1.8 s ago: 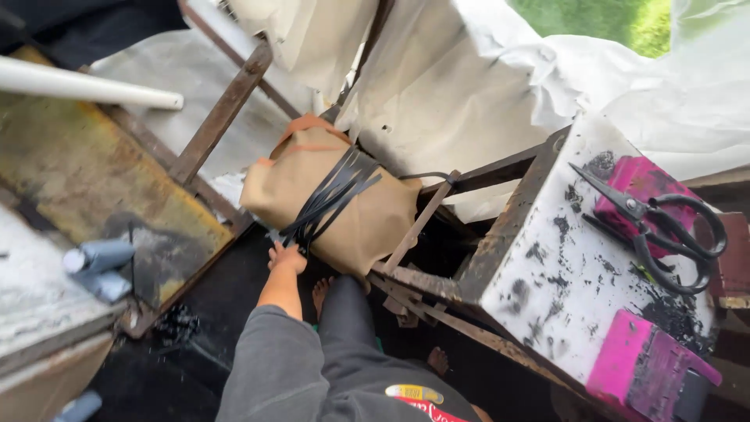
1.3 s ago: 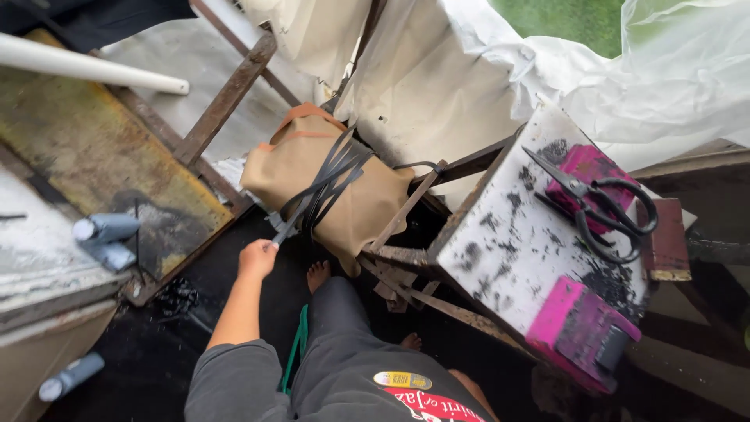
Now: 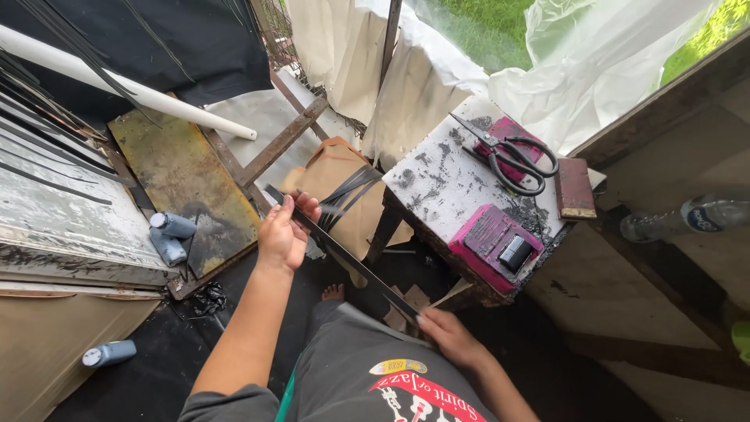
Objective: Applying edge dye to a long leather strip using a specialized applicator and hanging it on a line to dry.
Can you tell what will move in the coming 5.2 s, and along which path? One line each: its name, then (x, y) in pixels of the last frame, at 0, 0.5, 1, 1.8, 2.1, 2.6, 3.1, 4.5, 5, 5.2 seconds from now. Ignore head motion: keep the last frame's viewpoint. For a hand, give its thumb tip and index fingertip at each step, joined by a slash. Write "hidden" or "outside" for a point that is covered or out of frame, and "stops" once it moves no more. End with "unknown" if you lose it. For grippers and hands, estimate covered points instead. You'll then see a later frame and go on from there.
long black leather strip: (357, 266) (347, 255) (343, 243) (440, 262) (431, 210) (493, 186) (495, 197) (427, 169) (441, 189) (449, 195)
left hand: (287, 197)/(297, 193) (270, 160)/(282, 154) (317, 188)/(348, 170) (410, 254)/(417, 250) (409, 199)/(420, 193) (473, 178)/(480, 173) (486, 183)/(493, 178) (402, 146)/(400, 142) (418, 169)/(410, 170) (420, 176)/(424, 175)

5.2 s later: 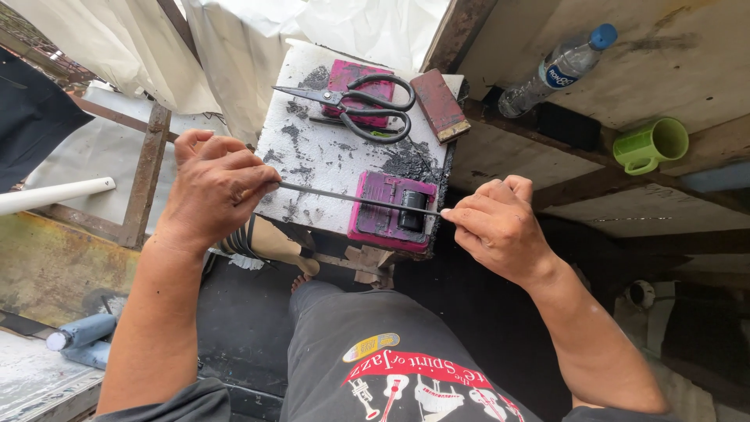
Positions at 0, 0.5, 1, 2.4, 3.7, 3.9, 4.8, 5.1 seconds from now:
long black leather strip: (311, 190) (346, 197) (382, 204) (318, 190) (407, 209) (425, 213) (370, 201) (348, 199)
left hand: (273, 180)/(276, 178) (315, 186)/(320, 185) (355, 194)/(357, 195) (434, 224)/(434, 222) (388, 200)/(385, 201) (404, 207)/(405, 208) (334, 193)/(334, 186) (305, 186)/(307, 183)
right hand: (458, 212)/(447, 221) (501, 221)/(488, 230) (537, 234)/(526, 239) (501, 231)/(488, 227) (480, 217)/(463, 219) (500, 222)/(480, 225) (453, 211)/(439, 213) (430, 212)/(416, 214)

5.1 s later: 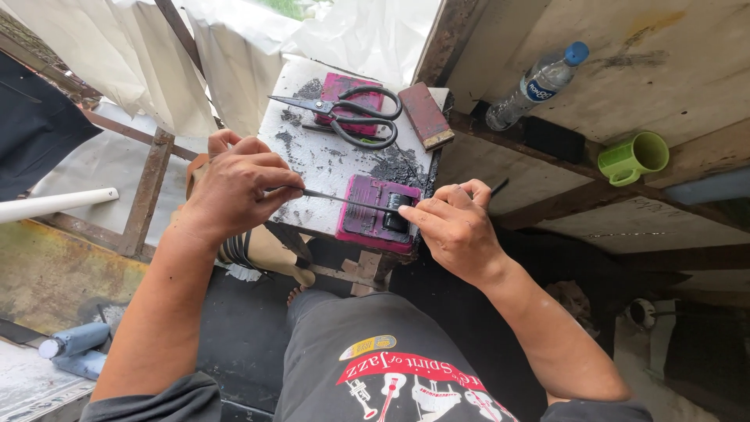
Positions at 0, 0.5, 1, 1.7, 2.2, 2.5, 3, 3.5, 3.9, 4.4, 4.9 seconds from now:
long black leather strip: (340, 199) (378, 208) (416, 215) (433, 222) (381, 207) (348, 203) (374, 208) (422, 217) (438, 222) (439, 222) (369, 206)
left hand: (300, 187)/(302, 184) (343, 195)/(341, 196) (384, 206)/(382, 209) (414, 211)/(414, 208) (350, 202)/(348, 193) (300, 193)/(301, 188) (332, 195)/(331, 195) (376, 206)/(378, 206) (402, 212)/(401, 211) (422, 213)/(421, 209) (317, 196)/(316, 191)
right hand: (417, 212)/(403, 214) (460, 218)/(443, 220) (505, 229)/(490, 229) (496, 226)/(476, 223) (448, 217)/(434, 213) (419, 212)/(406, 212) (447, 215)/(431, 217) (500, 231)/(485, 232) (512, 235)/(501, 231) (467, 229)/(457, 222) (441, 216)/(427, 214)

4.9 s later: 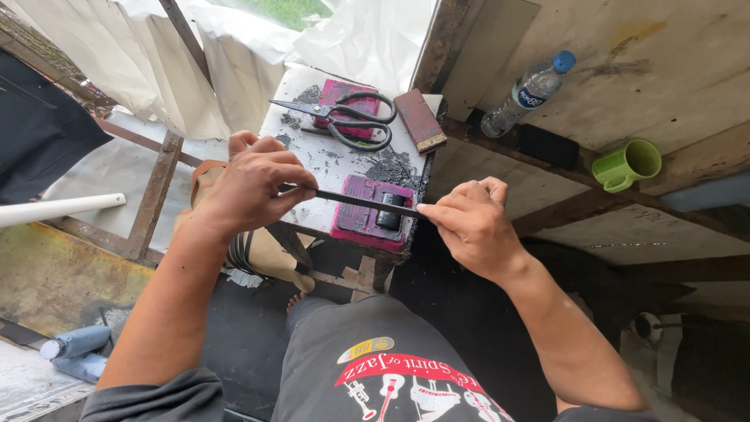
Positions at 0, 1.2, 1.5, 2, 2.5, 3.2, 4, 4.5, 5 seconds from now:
long black leather strip: (363, 203) (425, 217) (440, 224) (445, 223) (390, 209) (362, 203) (437, 219) (448, 223) (426, 217)
left hand: (314, 193)/(313, 188) (376, 205)/(373, 207) (390, 209)/(390, 210) (412, 211)/(414, 208) (338, 197)/(339, 192) (313, 189)/(310, 186) (380, 206)/(380, 209) (401, 205)/(399, 204) (403, 209)/(403, 202)
right hand: (433, 213)/(419, 211) (498, 230)/(483, 228) (501, 231)/(494, 231) (485, 225)/(469, 221) (451, 220)/(441, 217) (431, 213)/(414, 212) (506, 231)/(490, 230) (501, 232)/(488, 228) (446, 223)/(437, 215)

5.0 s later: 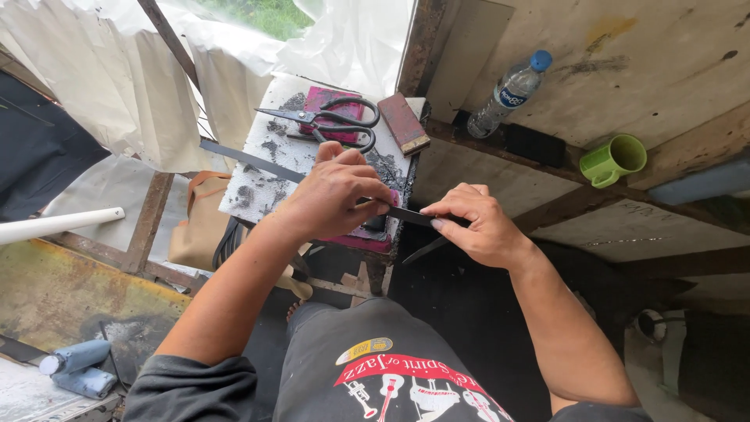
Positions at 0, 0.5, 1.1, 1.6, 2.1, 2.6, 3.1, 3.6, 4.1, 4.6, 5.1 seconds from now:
long black leather strip: (412, 217) (343, 202) (375, 209) (426, 218) (449, 224) (429, 217) (371, 202) (360, 207) (415, 216) (451, 223) (467, 229)
left hand: (389, 210)/(388, 203) (290, 189)/(294, 186) (319, 196)/(318, 198) (363, 207)/(362, 207) (389, 208)/(387, 208) (401, 207)/(397, 202) (300, 184)/(302, 179) (296, 192)/(297, 193) (342, 200)/(341, 203) (378, 215)/(377, 214) (400, 207)/(397, 205)
right hand: (433, 222)/(424, 215) (407, 213)/(397, 210) (436, 216)/(423, 216) (482, 227)/(473, 227) (493, 231)/(486, 228) (447, 220)/(439, 216) (414, 214)/(406, 208) (413, 213)/(397, 212) (464, 222)/(449, 223) (487, 232)/(480, 228) (493, 228)/(480, 227)

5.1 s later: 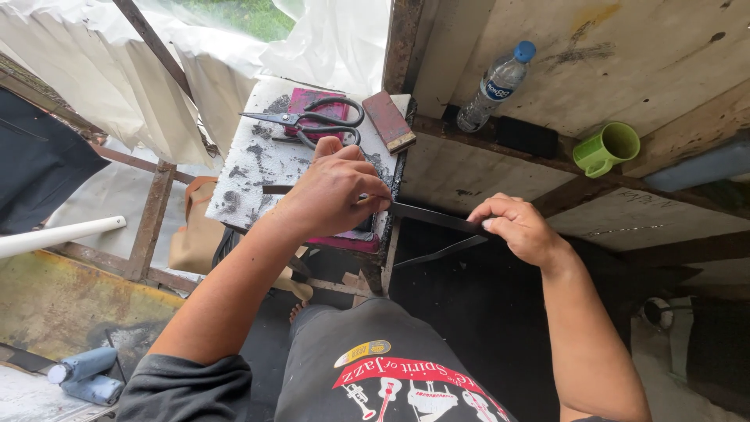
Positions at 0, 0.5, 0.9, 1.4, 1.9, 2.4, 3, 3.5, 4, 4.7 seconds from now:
long black leather strip: (457, 224) (420, 223) (369, 211) (384, 213) (435, 220) (455, 225) (489, 231) (506, 233) (505, 223) (483, 214)
left hand: (387, 206)/(384, 203) (356, 209)/(352, 203) (280, 195)/(281, 191) (302, 198)/(300, 198) (342, 208)/(342, 212) (351, 210)/(353, 212) (386, 216)/(383, 215) (404, 218)/(397, 222) (381, 199)/(370, 207) (362, 200)/(362, 204)
right hand: (485, 222)/(472, 222) (437, 225)/(428, 218) (408, 217)/(397, 211) (423, 215)/(414, 216) (471, 226)/(463, 226) (491, 230)/(484, 231) (526, 234)/(519, 237) (548, 233)/(538, 238) (548, 218)/(539, 225) (518, 203)/(508, 213)

